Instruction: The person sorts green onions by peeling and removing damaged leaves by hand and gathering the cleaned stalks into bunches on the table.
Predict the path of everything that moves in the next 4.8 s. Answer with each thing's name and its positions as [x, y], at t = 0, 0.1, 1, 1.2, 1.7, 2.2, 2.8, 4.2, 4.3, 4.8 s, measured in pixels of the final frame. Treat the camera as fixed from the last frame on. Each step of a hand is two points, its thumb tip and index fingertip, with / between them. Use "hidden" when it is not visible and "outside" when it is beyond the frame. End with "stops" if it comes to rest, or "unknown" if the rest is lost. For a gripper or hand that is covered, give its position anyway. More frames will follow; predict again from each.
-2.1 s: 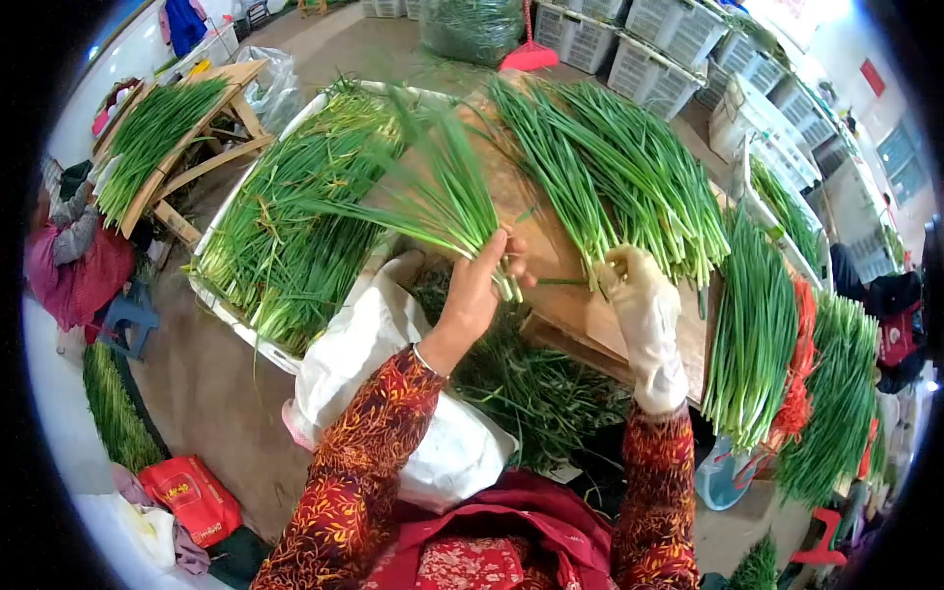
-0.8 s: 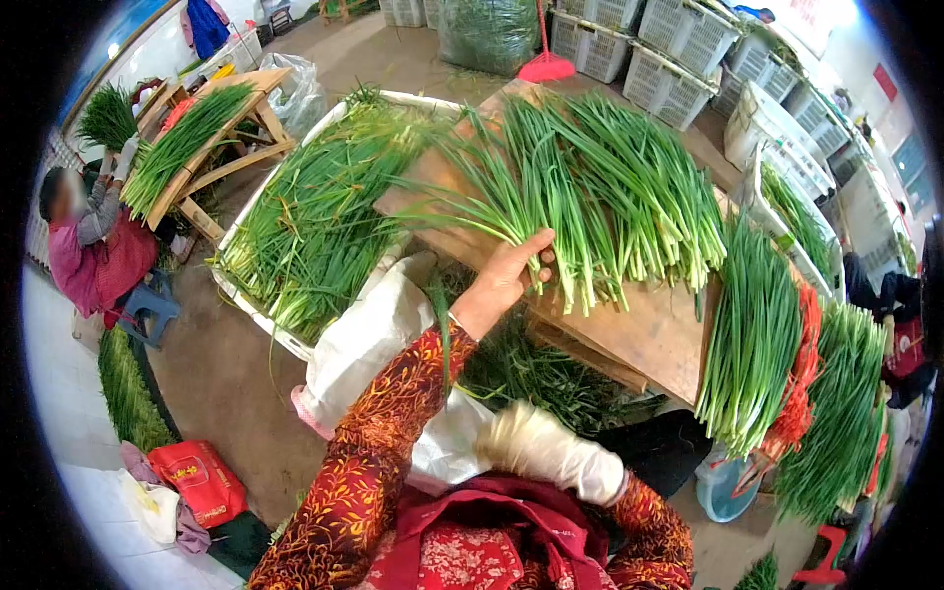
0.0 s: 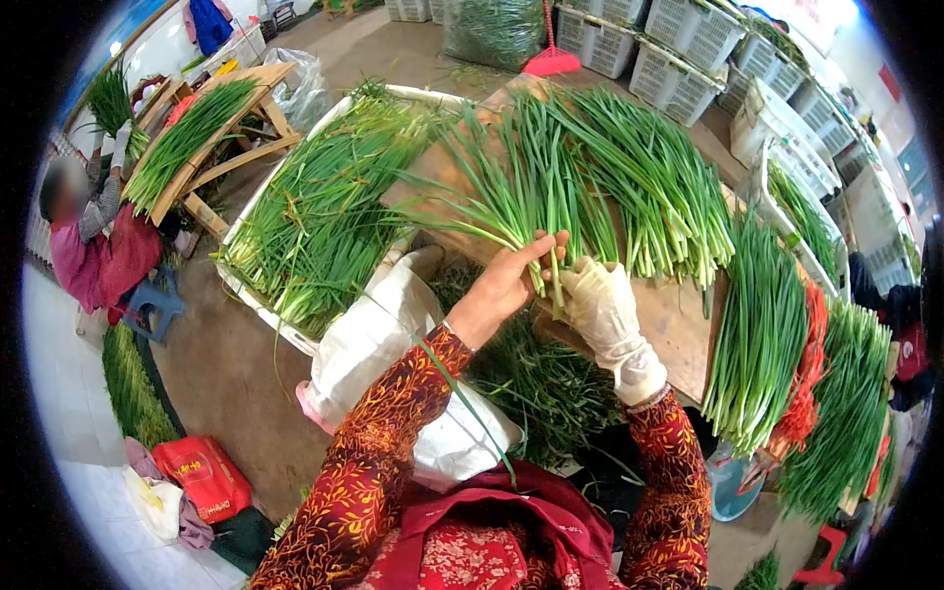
bunch of green onions: [513, 206] [513, 210] [478, 207] [479, 228] [491, 233] [508, 207] [498, 260] [530, 245] [529, 240] [442, 195]
left hand: [546, 238]/[552, 235] [550, 238]/[555, 234] [504, 229]/[519, 223] [513, 267]/[525, 268] [542, 276]/[548, 274] [542, 236]/[553, 238] [530, 317]/[544, 316] [564, 292]/[570, 291] [564, 288]/[568, 286] [475, 218]/[485, 215]
right hand: [566, 292]/[567, 285] [567, 300]/[573, 297] [632, 319]/[635, 303] [575, 320]/[582, 305] [592, 291]/[593, 283] [543, 486]/[545, 475] [534, 355]/[544, 358] [581, 309]/[578, 283] [576, 302]/[574, 278] [591, 315]/[596, 304]

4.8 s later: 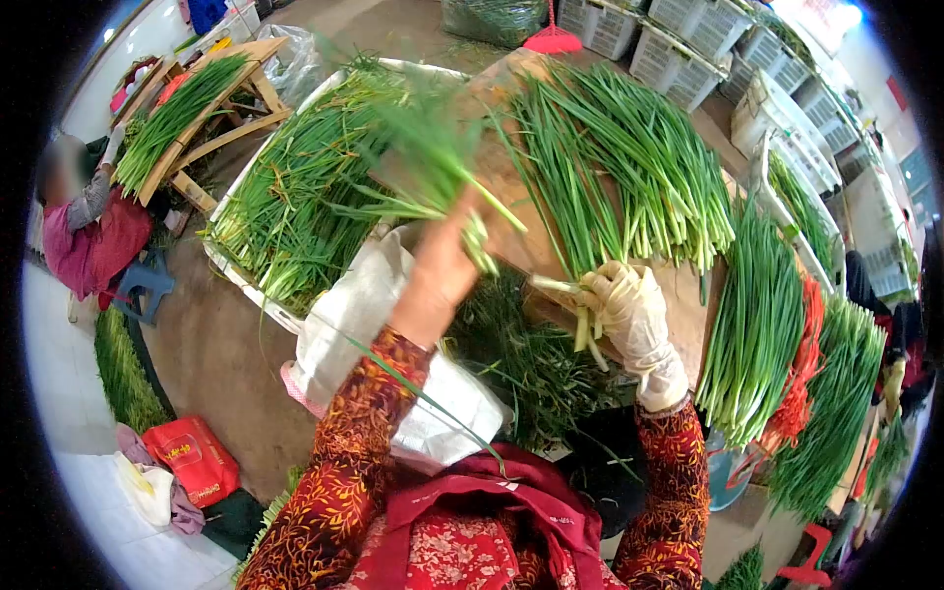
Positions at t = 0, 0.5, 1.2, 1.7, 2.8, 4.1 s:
bunch of green onions: [431, 165] [458, 203] [526, 230] [527, 229] [507, 214] [488, 206]
left hand: [464, 191]/[475, 188] [486, 243]/[496, 253] [568, 282]/[574, 296] [562, 290]/[562, 298] [546, 283]/[547, 278] [504, 256]/[524, 259]
right hand: [584, 296]/[590, 284] [668, 301]/[675, 295] [575, 320]/[563, 323] [586, 280]/[579, 283] [574, 284]/[580, 269] [544, 286]/[546, 268]

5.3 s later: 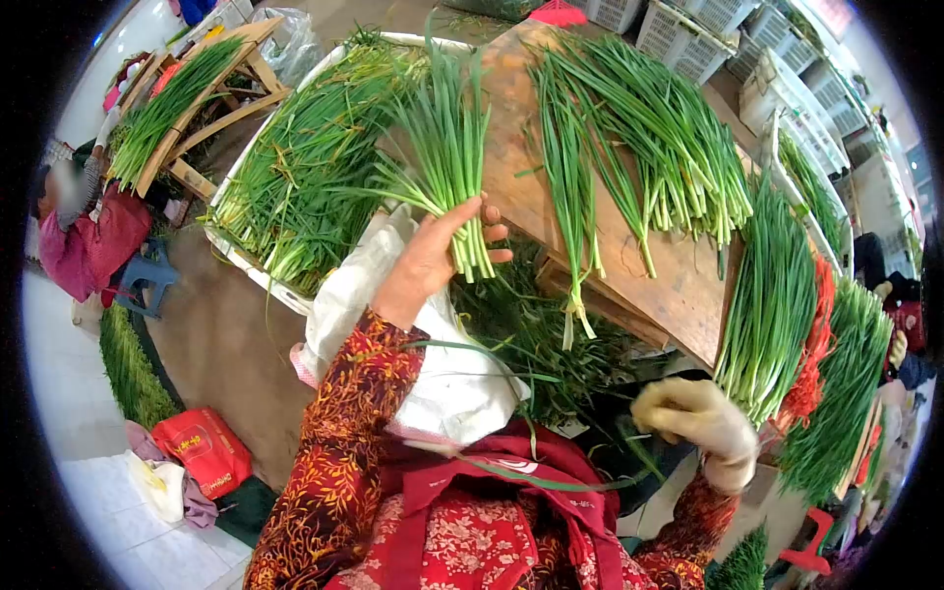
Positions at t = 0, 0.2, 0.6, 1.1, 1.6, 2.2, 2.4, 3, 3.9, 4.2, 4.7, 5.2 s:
bunch of green onions: [448, 162] [471, 169] [472, 175] [502, 177] [510, 190] [451, 173] [538, 207] [529, 207] [536, 217] [538, 219] [548, 218] [536, 221]
left hand: [473, 201]/[488, 200] [496, 221]/[504, 219] [503, 221]/[516, 222] [548, 230]/[545, 235] [556, 248]/[559, 247] [514, 212]/[526, 210] [569, 265]/[581, 263] [566, 270]/[567, 269] [561, 281]/[583, 270] [572, 280]/[590, 272] [588, 274]/[610, 255] [578, 288]/[597, 286]
right hand: [663, 412]/[663, 399] [576, 326]/[589, 308] [633, 245]/[617, 276] [633, 306]/[615, 326] [596, 242]/[582, 240] [581, 370]/[596, 351] [579, 295]/[582, 290] [578, 282]/[588, 279] [596, 310]/[587, 314] [596, 311]/[588, 315] [646, 325]/[652, 291] [640, 327]/[651, 293]

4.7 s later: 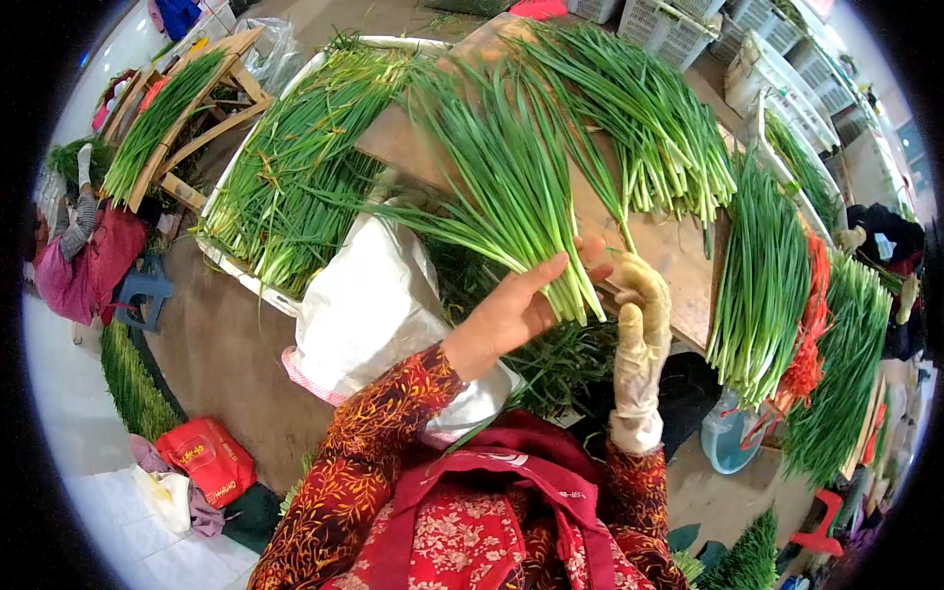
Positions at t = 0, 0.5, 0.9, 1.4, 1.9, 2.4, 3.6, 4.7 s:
bunch of green onions: [519, 204] [507, 206] [497, 202] [490, 191] [504, 210] [510, 211] [871, 294] [772, 279]
left hand: [562, 256]/[586, 237] [552, 270]/[573, 268] [537, 265]/[555, 270] [533, 254]/[555, 236] [550, 287]/[563, 265] [558, 283]/[579, 276] [807, 404]/[802, 416] [666, 399]/[663, 404]
right hand: [624, 304]/[630, 270] [620, 307]/[631, 273] [553, 303]/[558, 281] [713, 486]/[703, 491] [577, 297]/[590, 268] [636, 299]/[621, 264] [838, 336]/[888, 317] [800, 291]/[826, 270]

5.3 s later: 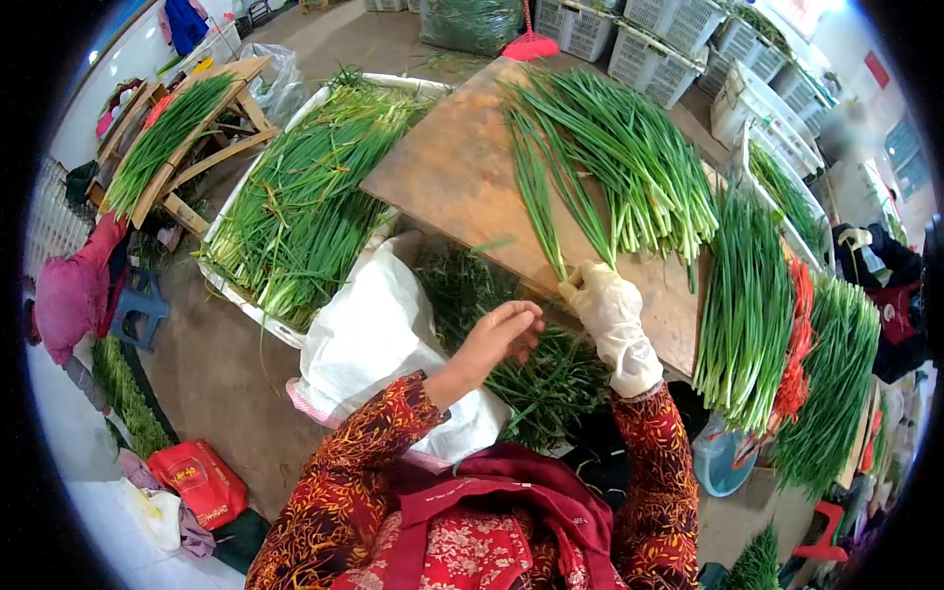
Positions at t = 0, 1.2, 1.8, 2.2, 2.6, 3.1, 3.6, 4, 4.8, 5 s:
small bunch of green onions: [540, 209] [555, 240] [488, 245] [523, 236] [498, 231] [416, 199] [490, 203] [533, 212] [527, 200] [524, 200]
left hand: [529, 317]/[539, 320] [536, 360]/[522, 327] [516, 261]/[531, 262] [546, 267]/[558, 269] [547, 268]/[557, 264] [453, 210]/[461, 211] [520, 220]/[531, 219] [557, 210]/[559, 216] [547, 224]/[560, 220] [551, 232]/[559, 224]
right hand: [562, 289]/[578, 284] [569, 330]/[568, 332] [603, 277]/[618, 282] [553, 303]/[547, 308] [573, 286]/[573, 283] [547, 427]/[557, 412] [658, 201]/[670, 189] [596, 239]/[600, 240] [585, 259]/[560, 279] [582, 251]/[567, 256]

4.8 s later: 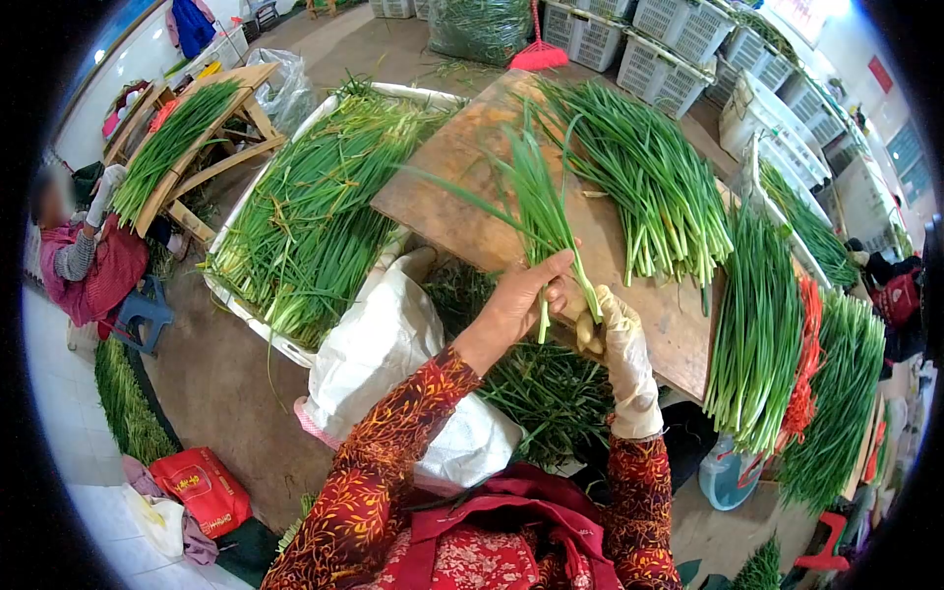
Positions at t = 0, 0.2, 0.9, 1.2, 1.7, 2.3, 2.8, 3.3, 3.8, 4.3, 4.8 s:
small bunch of green onions: [543, 221] [540, 221] [523, 211] [523, 210] [535, 216] [561, 228] [565, 247] [556, 242] [568, 245] [527, 229] [521, 222]
left hand: [566, 253]/[579, 248] [571, 261]/[577, 251] [547, 239]/[556, 229] [553, 244]/[560, 238] [568, 250]/[566, 252] [591, 269]/[588, 261] [576, 288]/[586, 287] [579, 280]/[590, 283] [587, 295]/[587, 289] [571, 273]/[579, 270] [564, 274]/[567, 276]
right hand: [604, 289]/[577, 308] [601, 281]/[586, 284] [552, 362]/[549, 356] [594, 322]/[593, 312] [627, 265]/[629, 271] [580, 313]/[596, 299] [592, 265]/[592, 265] [601, 283]/[597, 281] [615, 254]/[609, 270] [604, 294]/[583, 318] [623, 286]/[613, 289]

